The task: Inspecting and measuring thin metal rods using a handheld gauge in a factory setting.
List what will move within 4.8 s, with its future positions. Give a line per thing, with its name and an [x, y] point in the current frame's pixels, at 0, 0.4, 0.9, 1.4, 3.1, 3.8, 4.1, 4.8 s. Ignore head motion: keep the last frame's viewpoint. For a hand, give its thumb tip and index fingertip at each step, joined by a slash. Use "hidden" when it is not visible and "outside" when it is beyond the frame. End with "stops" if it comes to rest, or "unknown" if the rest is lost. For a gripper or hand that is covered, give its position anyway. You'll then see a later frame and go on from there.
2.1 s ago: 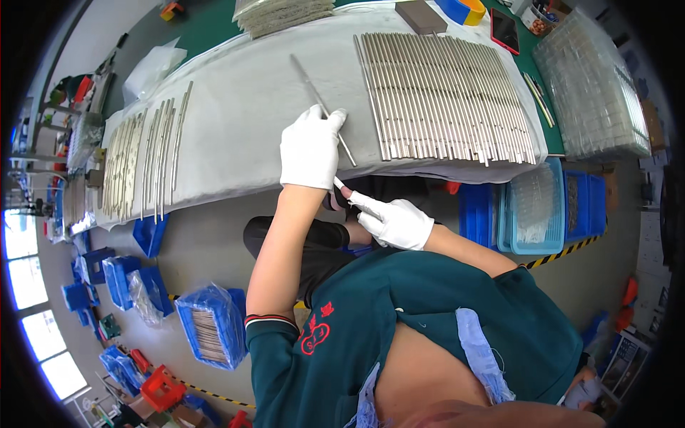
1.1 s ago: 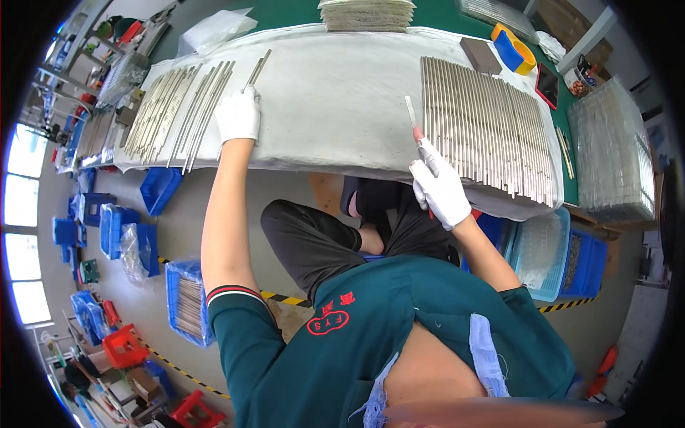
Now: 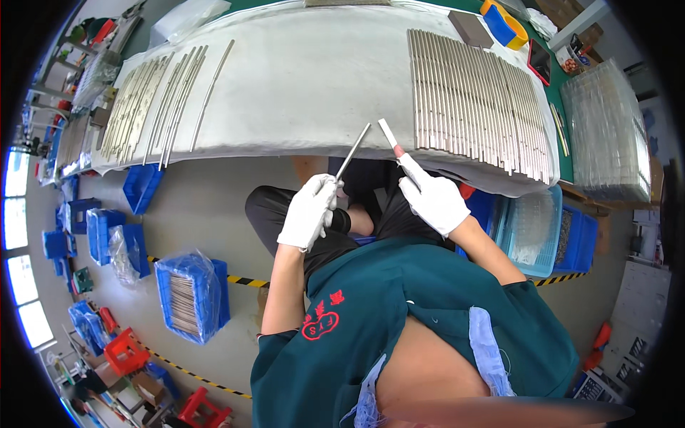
flat white gauge stick: [390, 136] [395, 141] [389, 139] [385, 150] [376, 139] [377, 118] [382, 130] [367, 126]
thin metal rod: [331, 187] [334, 185] [325, 181] [321, 185] [324, 185] [328, 187] [354, 196] [361, 204]
left hand: [333, 182]/[340, 184] [337, 177]/[348, 179] [335, 177]/[343, 163] [336, 183]/[340, 164] [338, 178]/[343, 165] [340, 181]/[346, 166] [357, 186]/[364, 178] [361, 187]/[371, 189]
right hand: [403, 186]/[399, 152] [411, 190]/[405, 154] [412, 187]/[401, 155] [413, 187]/[394, 161] [407, 183]/[387, 154] [405, 169]/[390, 144] [404, 187]/[396, 151] [395, 183]/[384, 149]

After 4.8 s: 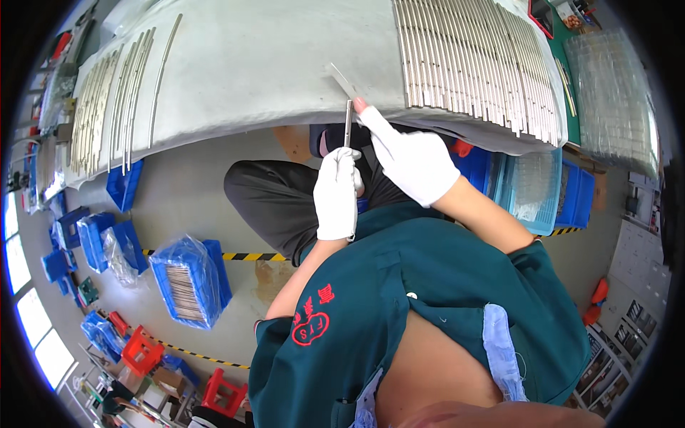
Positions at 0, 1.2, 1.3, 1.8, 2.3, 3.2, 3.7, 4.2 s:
flat white gauge stick: [345, 83] [342, 74] [353, 88] [356, 88] [358, 89] [337, 133] [321, 121] [325, 53]
thin metal rod: [347, 171] [344, 171] [345, 171] [342, 169] [328, 157] [391, 48] [393, 38] [393, 38]
thin metal rod: [158, 78] [158, 78] [158, 78] [158, 78] [158, 78] [158, 78] [161, 81] [212, 60]
left hand: [344, 154]/[356, 154] [343, 155]/[353, 155] [343, 155]/[353, 155] [342, 155]/[350, 153] [336, 156]/[336, 145] [375, 52]/[388, 32] [163, 87]/[152, 83] [214, 54]/[207, 48]
right hand: [383, 146]/[367, 108] [377, 143]/[364, 112] [390, 153]/[373, 114] [396, 154]/[377, 115] [378, 152]/[373, 104] [364, 178]/[345, 140] [355, 169]/[327, 140] [349, 108]/[329, 74]

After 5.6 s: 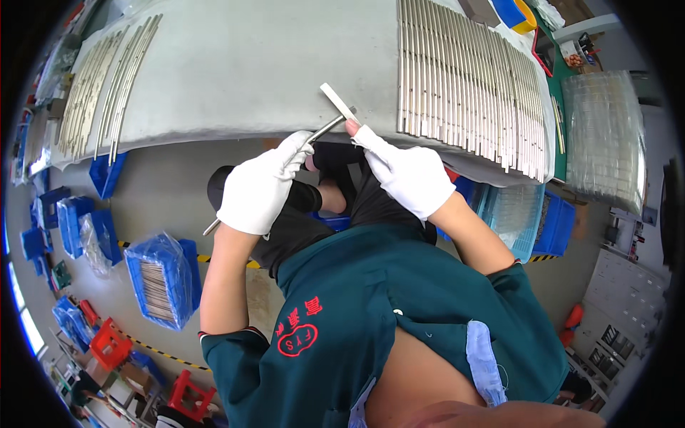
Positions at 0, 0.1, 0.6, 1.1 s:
flat white gauge stick: [339, 103] [346, 117] [358, 118] [355, 94]
right hand: [373, 164]/[353, 129] [378, 170]/[357, 139] [385, 173]/[367, 138] [386, 165]/[376, 143]

